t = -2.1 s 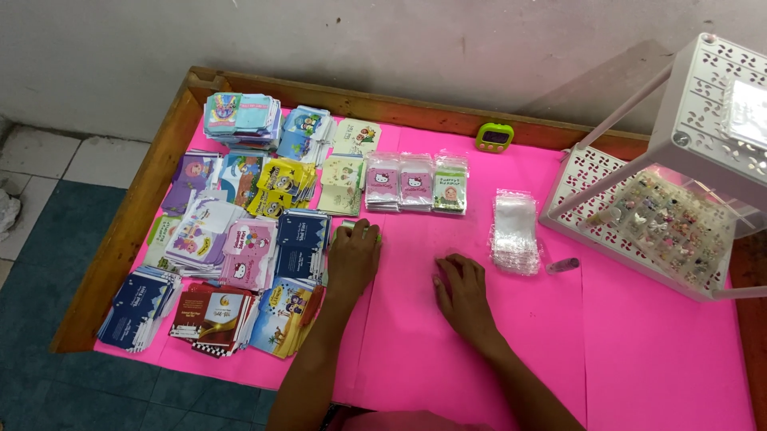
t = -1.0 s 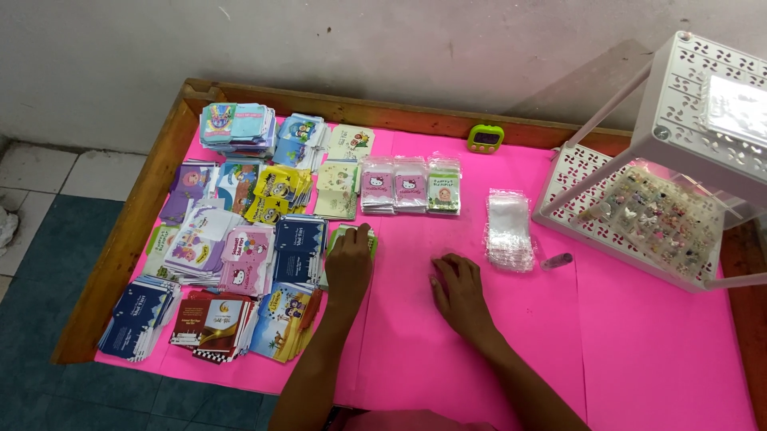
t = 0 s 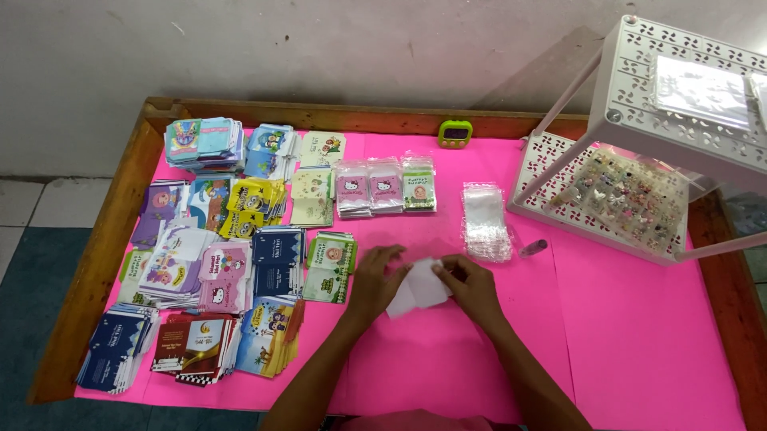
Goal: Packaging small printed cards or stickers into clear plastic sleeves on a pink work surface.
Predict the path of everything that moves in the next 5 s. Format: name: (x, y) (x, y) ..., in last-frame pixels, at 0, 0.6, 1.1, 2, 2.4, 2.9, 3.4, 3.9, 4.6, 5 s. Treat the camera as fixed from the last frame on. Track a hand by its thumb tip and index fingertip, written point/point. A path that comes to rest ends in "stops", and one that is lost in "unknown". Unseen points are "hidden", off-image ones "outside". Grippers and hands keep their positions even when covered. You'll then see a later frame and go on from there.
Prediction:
green printed card with white back: (418, 287) (412, 266) stops
small purple glue stick: (533, 248) (533, 248) (544, 249) (451, 287) (428, 309) (431, 306) (435, 256) (434, 256) (431, 304) (436, 294)
left hand: (409, 264)/(405, 251) (417, 281)/(425, 266) (410, 287)/(425, 275) (410, 278)/(420, 260) (412, 280)/(416, 261) (413, 280)/(415, 264) stops
right hand: (432, 271)/(437, 266) (499, 244)/(499, 246) (530, 247)/(545, 246) (439, 281)/(445, 278) (415, 305)/(419, 301) (415, 303)/(421, 300) (422, 254)/(429, 251) (421, 254)/(429, 251) (416, 303)/(420, 296) (426, 293)/(430, 288)

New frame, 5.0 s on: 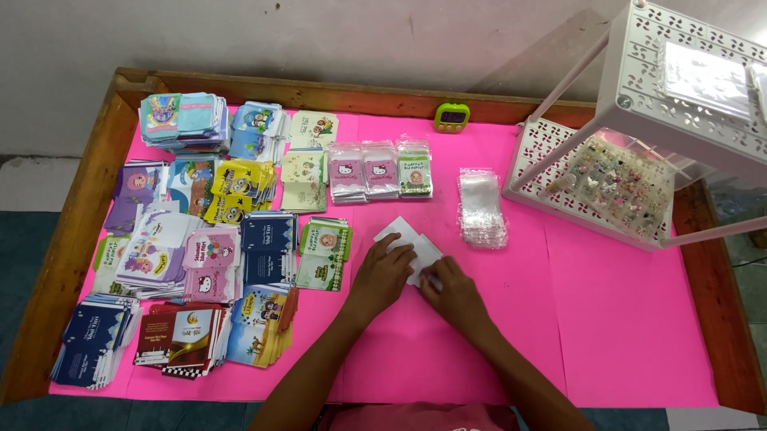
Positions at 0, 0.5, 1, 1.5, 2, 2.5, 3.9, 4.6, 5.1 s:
small purple glue stick: (433, 281) (431, 246) (430, 245) (430, 282) (436, 270) (434, 248) (436, 275) (435, 249) (436, 251)
right hand: (424, 281)/(428, 275) (419, 246)/(428, 242) (419, 243)/(426, 241) (420, 282)/(427, 277) (430, 269)/(436, 266) (422, 248)/(432, 244) (425, 274)/(431, 268) (423, 249)/(432, 246) (424, 251)/(433, 248)

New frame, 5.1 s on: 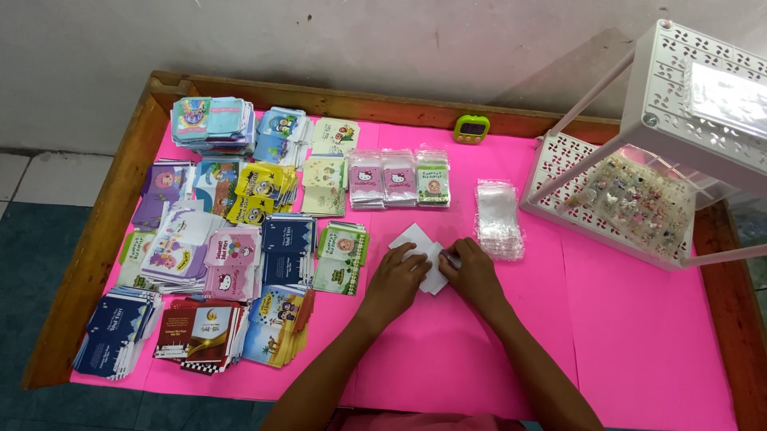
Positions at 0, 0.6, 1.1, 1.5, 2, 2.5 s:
small purple glue stick: (452, 260) (454, 279) (456, 278) (454, 263) stops
right hand: (440, 259)/(450, 257) (448, 278)/(454, 276) (447, 278)/(453, 272) (444, 264)/(453, 260) stops

